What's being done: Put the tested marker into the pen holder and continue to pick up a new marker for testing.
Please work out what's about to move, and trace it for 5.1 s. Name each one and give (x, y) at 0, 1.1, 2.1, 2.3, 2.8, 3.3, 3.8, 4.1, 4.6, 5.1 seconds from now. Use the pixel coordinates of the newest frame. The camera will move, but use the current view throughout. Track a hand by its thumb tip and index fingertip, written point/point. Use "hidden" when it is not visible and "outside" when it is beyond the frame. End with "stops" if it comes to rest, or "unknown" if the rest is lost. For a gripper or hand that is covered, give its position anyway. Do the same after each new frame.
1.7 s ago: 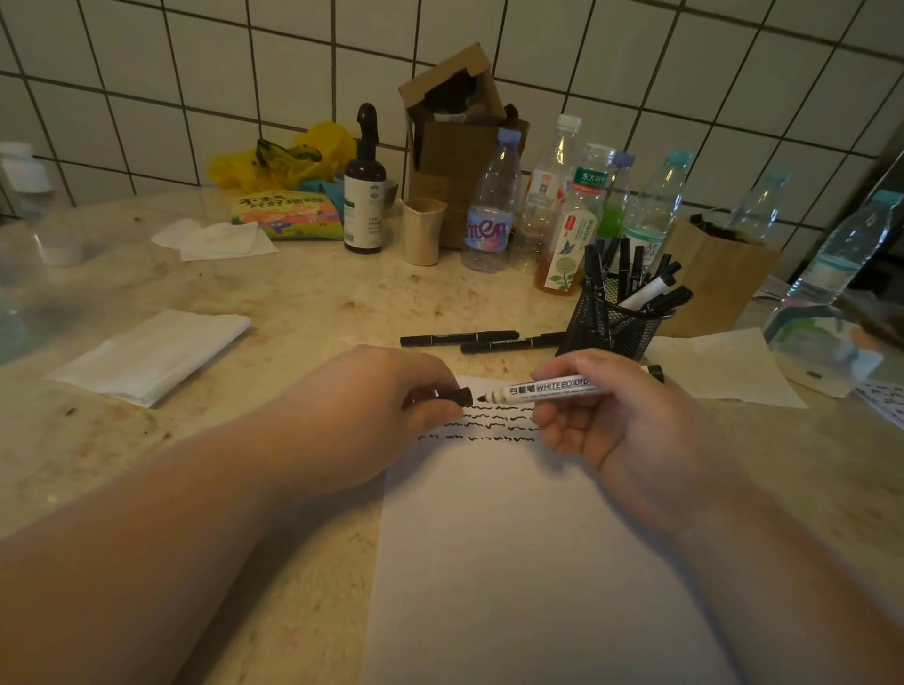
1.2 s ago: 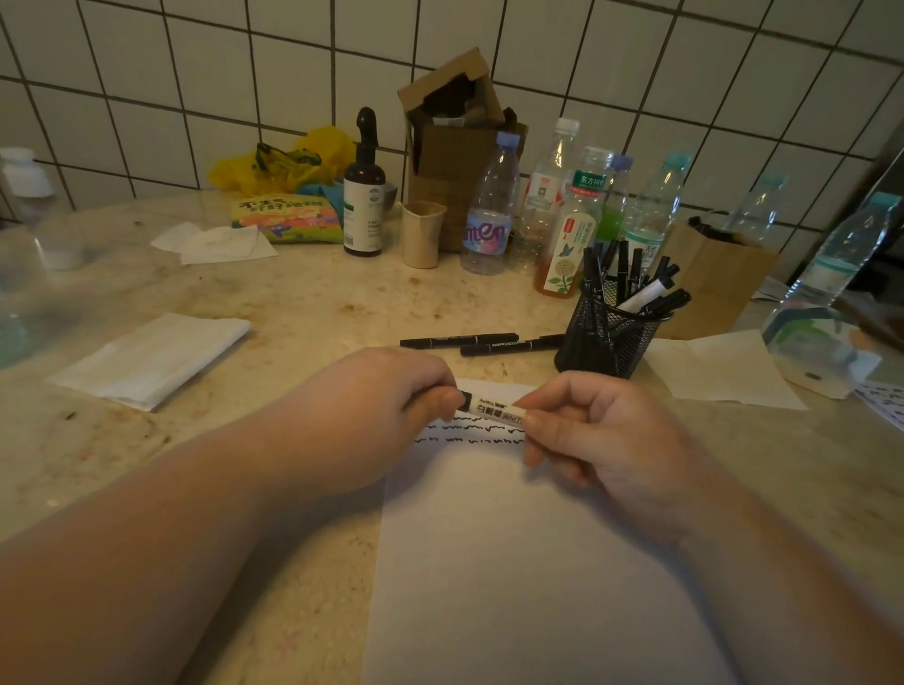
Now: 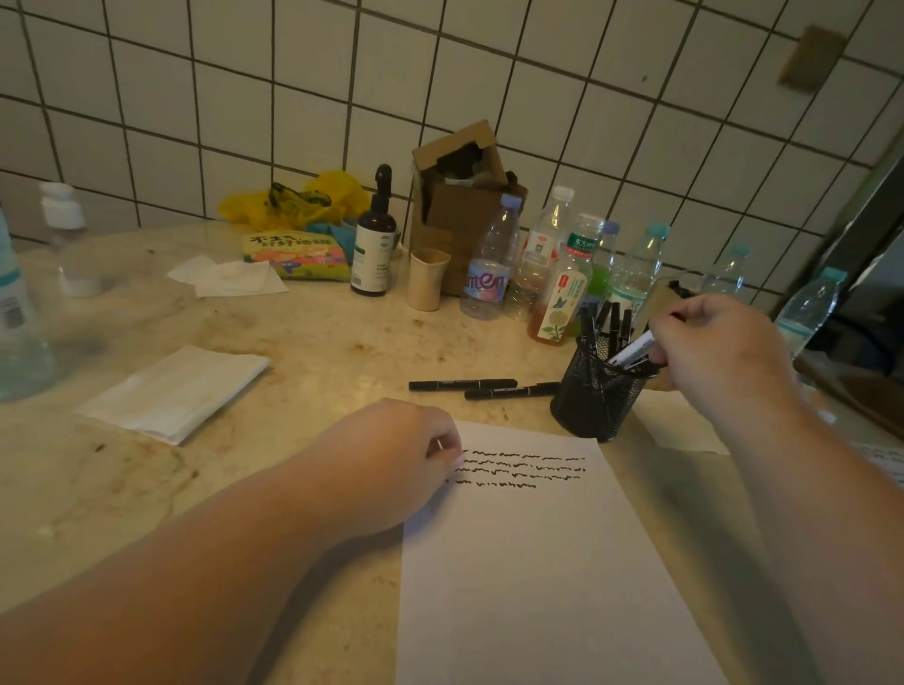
black marker: (514, 391) (493, 369) (605, 463) (631, 429) (615, 447) (615, 448) (626, 434) (597, 436) (533, 457) (524, 474)
black marker cap: hidden hidden (521, 496) (476, 415) (457, 438) (457, 436) (466, 444) (478, 443) (488, 448) (496, 470)
left hand: (463, 445)/(459, 462) (461, 441)/(460, 450) (517, 499)/(492, 528) (480, 414)/(470, 446) (455, 434)/(454, 436) (459, 433)/(454, 436) (466, 442)/(464, 441) (477, 445)/(479, 443) (486, 443)/(487, 447) (483, 458)/(483, 485)
right hand: (655, 312)/(648, 323) (491, 367)/(485, 359) (586, 447)/(586, 465) (601, 407)/(590, 426) (581, 445)/(576, 463) (584, 445)/(579, 463) (581, 420)/(582, 435) (592, 421)/(559, 431) (560, 454)/(533, 449) (539, 467)/(526, 465)

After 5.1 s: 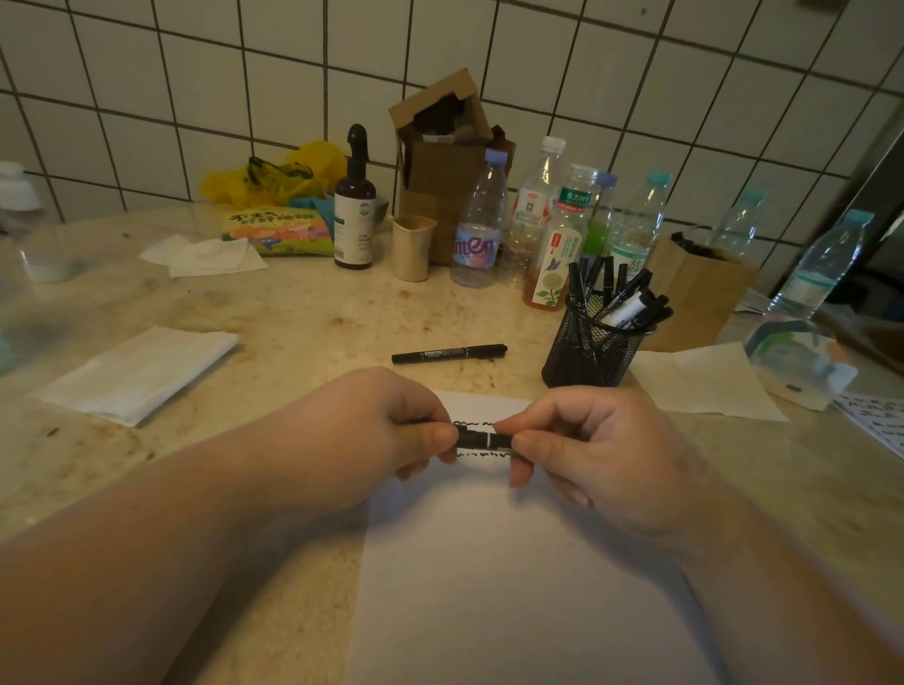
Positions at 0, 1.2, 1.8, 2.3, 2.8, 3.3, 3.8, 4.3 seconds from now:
black marker: (497, 442) (631, 273) hidden hidden hidden hidden hidden hidden
black marker: (449, 353) (449, 353) (445, 355) (508, 345) (560, 398) (640, 401) (621, 411) (617, 410)
black marker cap: hidden hidden hidden hidden (487, 421) (456, 422) (425, 404) (425, 409)
left hand: (453, 426)/(453, 455) (437, 405)/(438, 416) (432, 402)/(438, 409) (433, 402)/(437, 411) (484, 431)/(478, 423) (451, 414)/(447, 456) (428, 404)/(427, 403) (431, 408)/(423, 407)
right hand: (514, 434)/(498, 431) (619, 244)/(627, 297) (464, 348)/(446, 333) (501, 338)/(498, 340) (532, 403)/(516, 403) (606, 391)/(595, 403) (595, 406)/(585, 422) (591, 409)/(579, 423)

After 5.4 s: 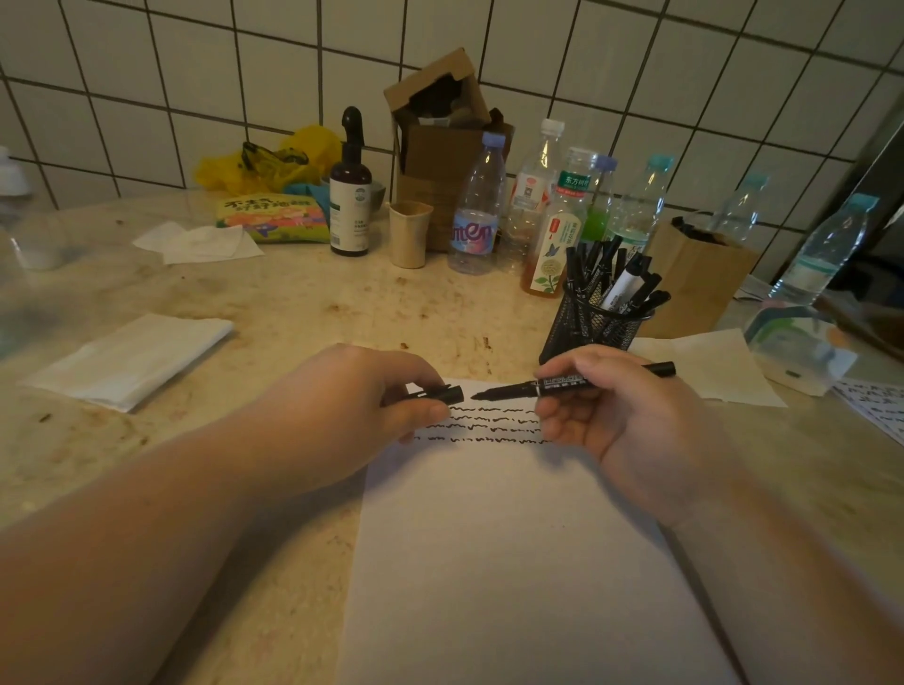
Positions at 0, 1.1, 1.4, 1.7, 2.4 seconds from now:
black marker: (572, 383) (508, 400) (659, 270) (656, 271) hidden
left hand: (449, 400)/(453, 391) (449, 388)/(462, 384) (427, 362)/(431, 355) (412, 364)/(421, 373) (406, 371)/(420, 379)
right hand: (575, 360)/(536, 374) (533, 397)/(518, 394) (687, 271)/(667, 266) (659, 235)/(652, 252) (600, 291)/(673, 270)

